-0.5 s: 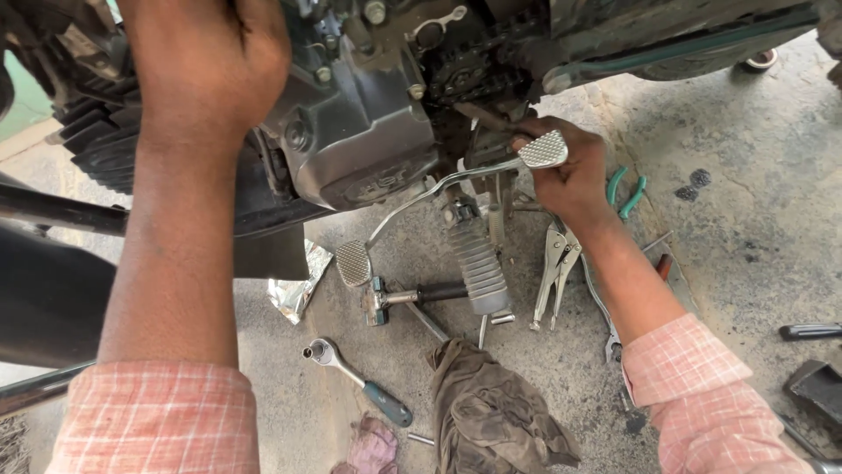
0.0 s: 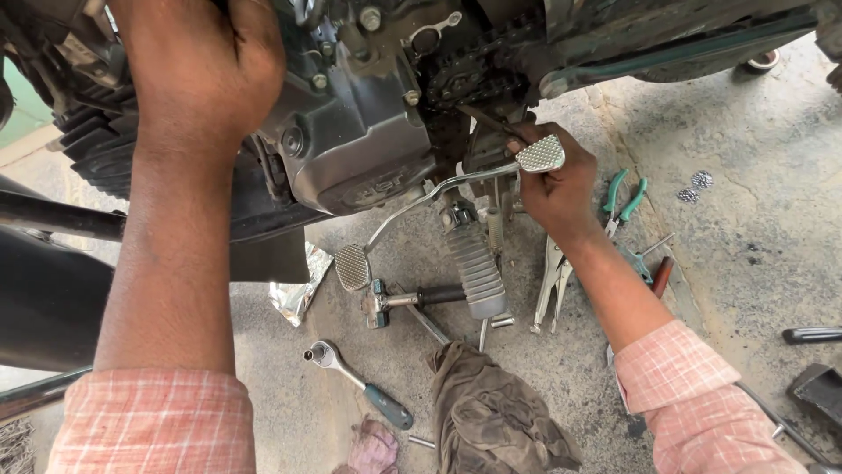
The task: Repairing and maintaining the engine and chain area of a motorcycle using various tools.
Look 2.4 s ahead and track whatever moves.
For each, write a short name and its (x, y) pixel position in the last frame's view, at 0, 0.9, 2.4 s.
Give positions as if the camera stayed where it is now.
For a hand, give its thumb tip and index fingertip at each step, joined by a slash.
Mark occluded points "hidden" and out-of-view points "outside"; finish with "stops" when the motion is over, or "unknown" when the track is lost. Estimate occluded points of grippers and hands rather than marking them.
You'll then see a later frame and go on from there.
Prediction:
thin flat metal scraping tool: (495, 122) (486, 124) (474, 124)
left hand: outside/(236, 12) outside/(234, 18) (209, 17)/(216, 3)
right hand: (515, 141)/(517, 128) (506, 136)/(504, 117) (493, 140)/(492, 121)

